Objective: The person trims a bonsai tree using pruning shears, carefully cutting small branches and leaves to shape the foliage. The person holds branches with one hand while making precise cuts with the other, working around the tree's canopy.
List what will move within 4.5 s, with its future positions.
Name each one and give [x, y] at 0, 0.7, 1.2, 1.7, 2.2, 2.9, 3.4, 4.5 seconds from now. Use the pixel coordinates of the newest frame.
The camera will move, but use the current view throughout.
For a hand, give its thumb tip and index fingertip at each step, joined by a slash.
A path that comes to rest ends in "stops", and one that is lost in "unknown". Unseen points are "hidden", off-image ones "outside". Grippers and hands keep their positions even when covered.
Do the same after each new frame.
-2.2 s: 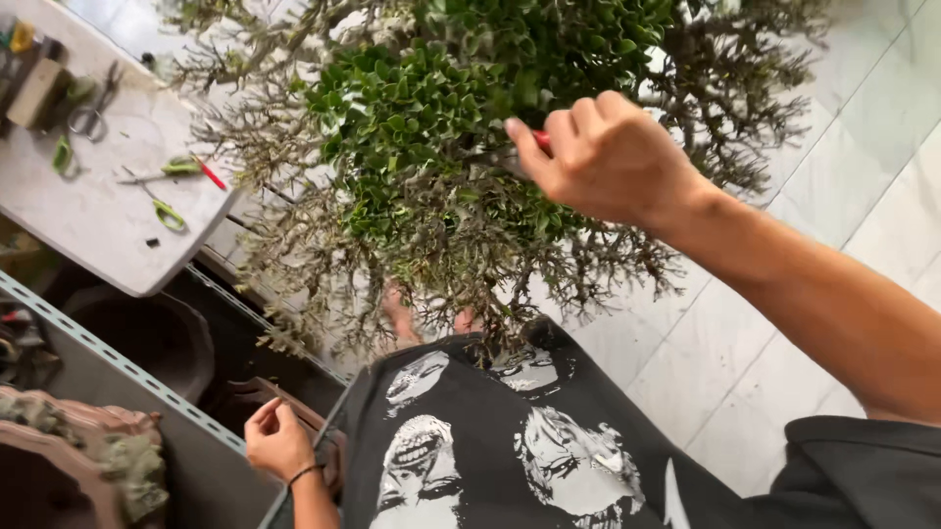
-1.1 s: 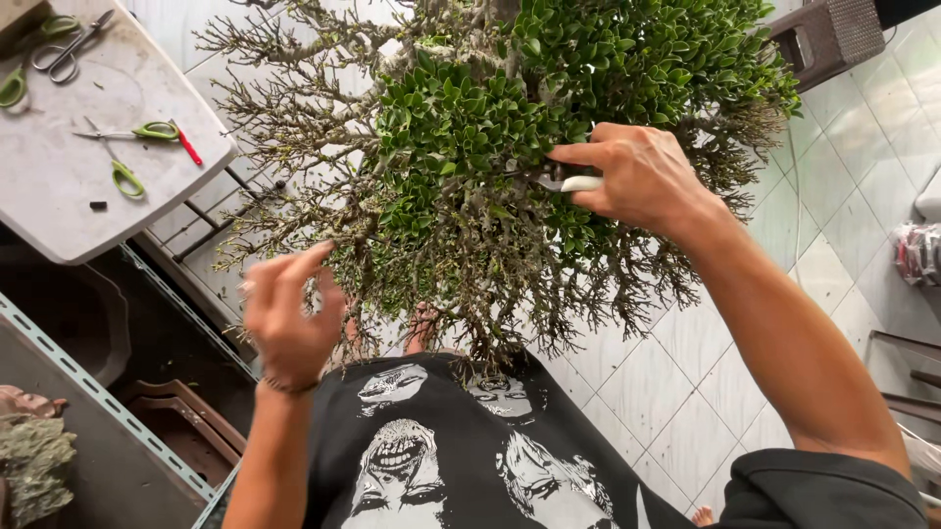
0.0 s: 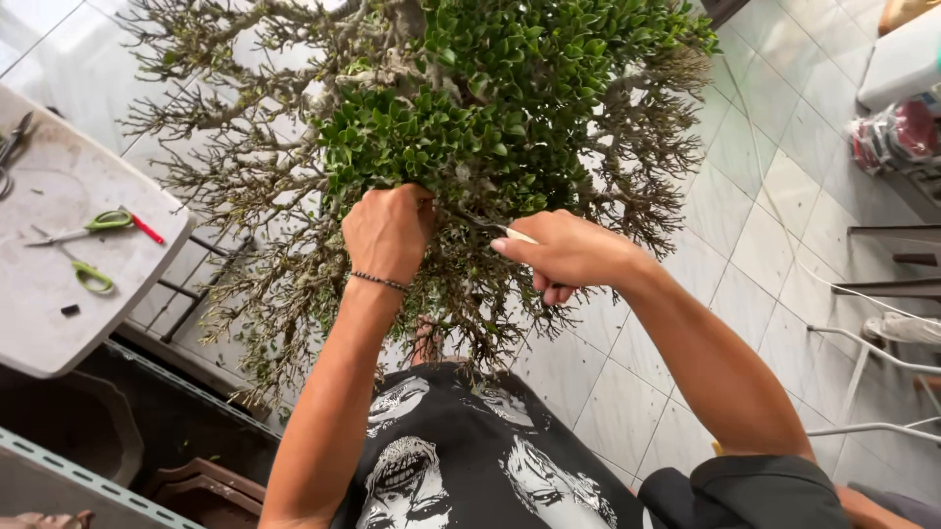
red and white handled pruning shears: [507, 234] [477, 260] [479, 249] [470, 238] [465, 234] [460, 205] [469, 195] [513, 212]
right hand: [503, 245]/[519, 271] [468, 235]/[467, 268] [462, 241]/[474, 263] [452, 239]/[477, 249] [453, 237]/[476, 273] [446, 210]/[485, 258] [460, 208]/[504, 234] [515, 230]/[516, 180]

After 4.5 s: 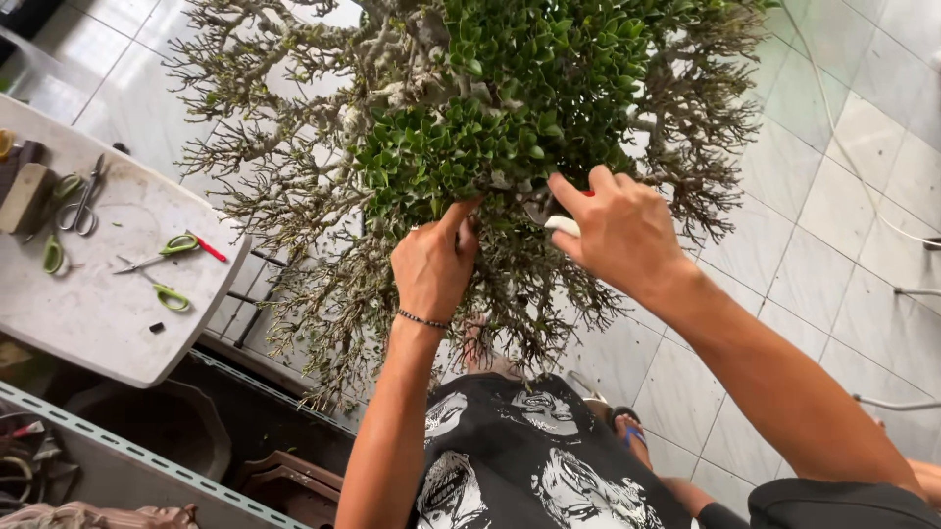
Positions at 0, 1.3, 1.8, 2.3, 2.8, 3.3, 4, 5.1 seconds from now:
red and white handled pruning shears: [556, 215] [557, 263] [551, 270] [545, 270] [550, 272] [549, 268] [539, 268] [575, 311]
left hand: [464, 224]/[477, 197] [484, 209]/[488, 189] [488, 209]/[493, 187] [488, 210]/[494, 186] [488, 205]/[496, 193] [486, 203]/[494, 195] [486, 208]/[492, 195] [418, 265]/[419, 249]
right hand: [560, 233]/[557, 182] [553, 271]/[566, 228] [543, 274]/[534, 283] [545, 277]/[535, 287] [538, 267]/[532, 290] [539, 272]/[529, 287] [527, 272]/[517, 286] [556, 312]/[555, 314]

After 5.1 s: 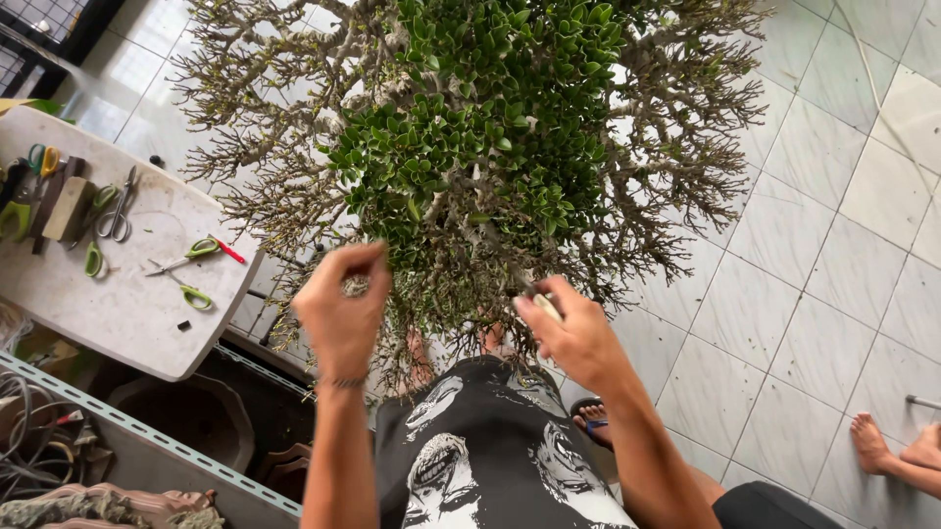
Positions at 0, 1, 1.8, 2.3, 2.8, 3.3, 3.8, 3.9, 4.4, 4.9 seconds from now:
red and white handled pruning shears: [540, 303] [542, 230] [548, 204] [556, 198] [589, 210] [579, 202] [586, 184] [581, 181] [590, 171] [594, 161]
left hand: [384, 260]/[383, 244] [333, 417]/[308, 394] [346, 442]/[329, 434] [350, 442]/[335, 432] [356, 444]/[341, 438] [364, 440]/[351, 430] [375, 449]/[359, 440] [386, 460]/[362, 444] [411, 492]/[406, 486] [447, 492]/[442, 475]
right hand: [517, 303]/[523, 307] [527, 237]/[557, 240] [545, 223]/[574, 198] [547, 218]/[578, 188] [596, 234]/[607, 197] [580, 220]/[595, 195] [593, 204]/[596, 167] [587, 201]/[589, 162] [600, 186]/[597, 143] [592, 166]/[595, 127]

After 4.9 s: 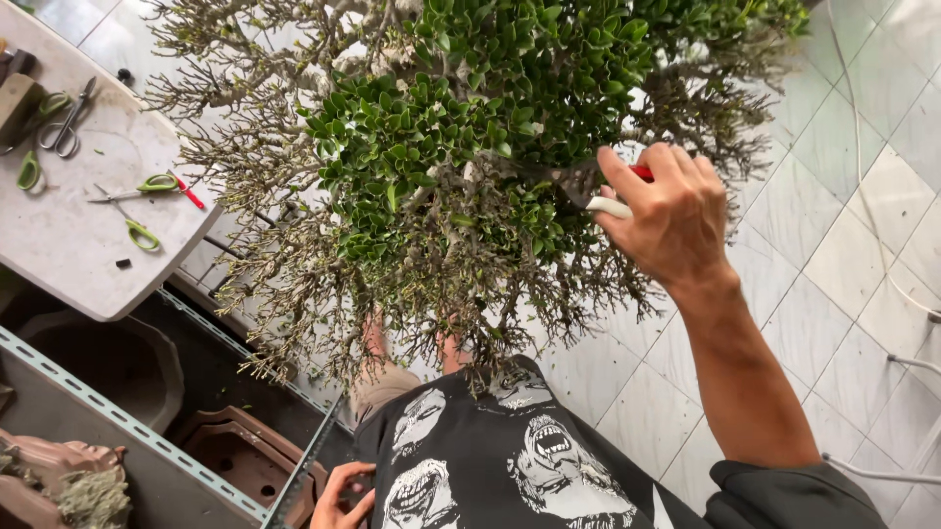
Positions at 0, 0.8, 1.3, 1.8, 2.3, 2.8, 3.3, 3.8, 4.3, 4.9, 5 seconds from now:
red and white handled pruning shears: [597, 187] [589, 179] [590, 185] [570, 183] [576, 187] [580, 184] [589, 188] [577, 194] [584, 194] [582, 204] [579, 205]
left hand: [375, 490]/[373, 470] [392, 501]/[389, 476] [389, 494]/[383, 467] unknown
right hand: [594, 191]/[606, 150] [590, 176]/[595, 144] [593, 190]/[602, 150] [569, 196]/[580, 160] [575, 203]/[584, 165] [574, 200]/[587, 179] [588, 200]/[599, 172] [562, 207]/[574, 188] [572, 208]/[580, 191] [564, 209]/[566, 234] [563, 209]/[566, 233]

